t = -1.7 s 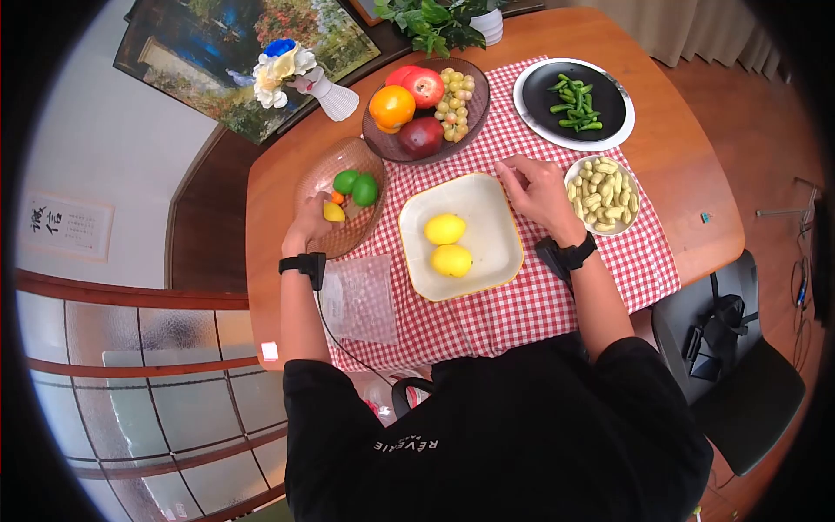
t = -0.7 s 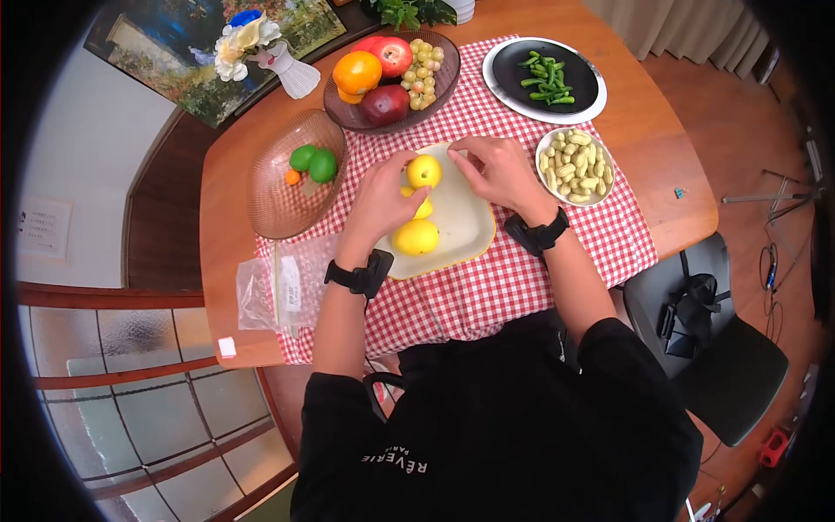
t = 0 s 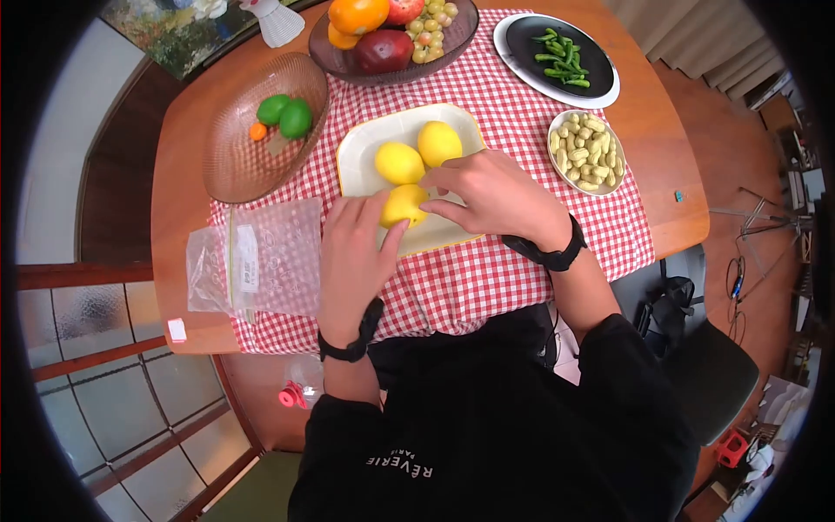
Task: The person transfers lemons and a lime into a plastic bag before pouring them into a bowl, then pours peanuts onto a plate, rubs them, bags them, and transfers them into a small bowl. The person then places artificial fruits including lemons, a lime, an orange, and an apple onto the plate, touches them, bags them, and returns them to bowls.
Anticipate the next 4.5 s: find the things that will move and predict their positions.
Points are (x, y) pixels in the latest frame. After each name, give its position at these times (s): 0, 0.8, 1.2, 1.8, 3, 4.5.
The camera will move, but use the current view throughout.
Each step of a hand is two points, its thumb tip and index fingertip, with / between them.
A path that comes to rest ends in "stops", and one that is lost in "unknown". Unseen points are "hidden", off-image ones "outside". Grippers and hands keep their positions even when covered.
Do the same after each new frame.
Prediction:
yellow lemon with dark specks: (404, 206) (419, 205) (423, 204) (422, 206) (418, 213) (425, 212)
left hand: (399, 227)/(386, 193) (406, 223)/(406, 186) (403, 218)/(400, 183) (405, 221)/(404, 179) (409, 230)/(418, 189) (403, 228)/(408, 188)

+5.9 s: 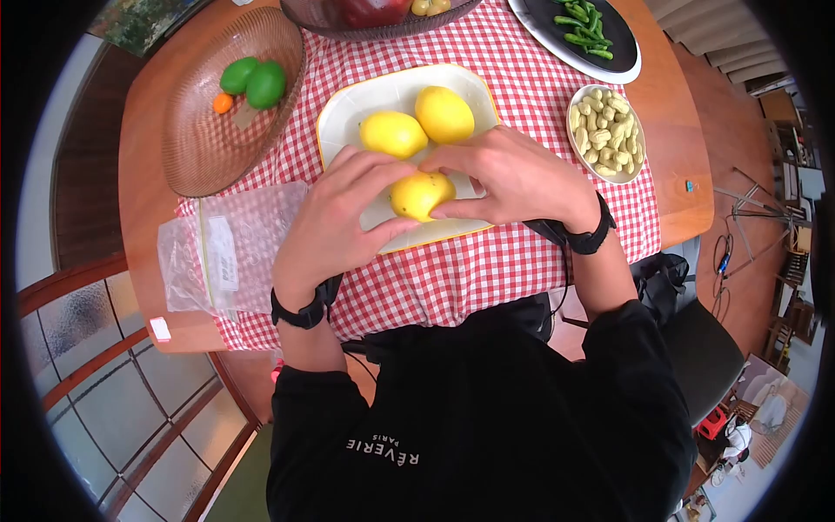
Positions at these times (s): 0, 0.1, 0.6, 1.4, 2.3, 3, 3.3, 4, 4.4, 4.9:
yellow lemon with dark specks: (421, 194) (421, 194) (421, 189) (424, 192) (423, 194) (424, 186) (429, 178) (424, 186) (421, 191) (428, 193)
left hand: (408, 224)/(412, 171) (409, 221)/(408, 170) (400, 217)/(411, 171) (406, 228)/(415, 177) (404, 226)/(411, 174) (402, 220)/(410, 162) (399, 203)/(397, 173) (405, 212)/(394, 191) (399, 211)/(384, 199) (404, 217)/(392, 201)

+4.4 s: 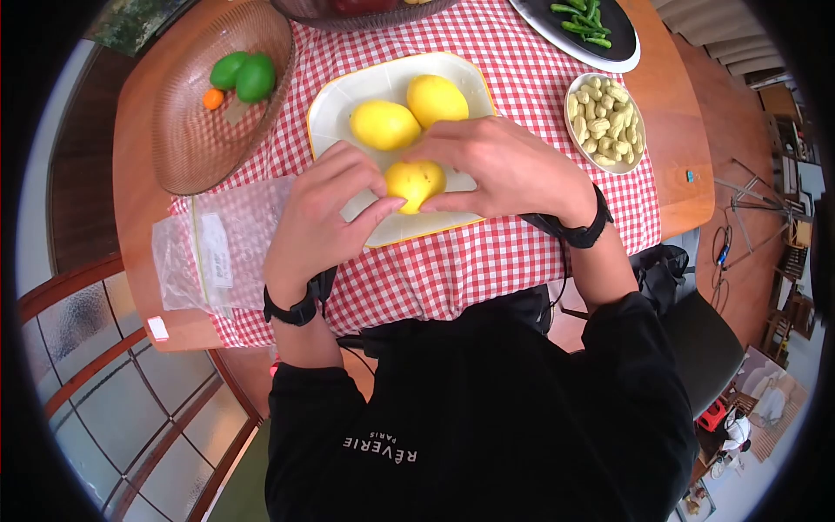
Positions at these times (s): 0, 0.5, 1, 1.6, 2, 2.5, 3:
right hand: (430, 202)/(418, 162) (438, 201)/(422, 160) (445, 200)/(420, 160) (448, 203)/(412, 162) (440, 204)/(412, 164) (442, 203)/(412, 164) (440, 196)/(406, 158)

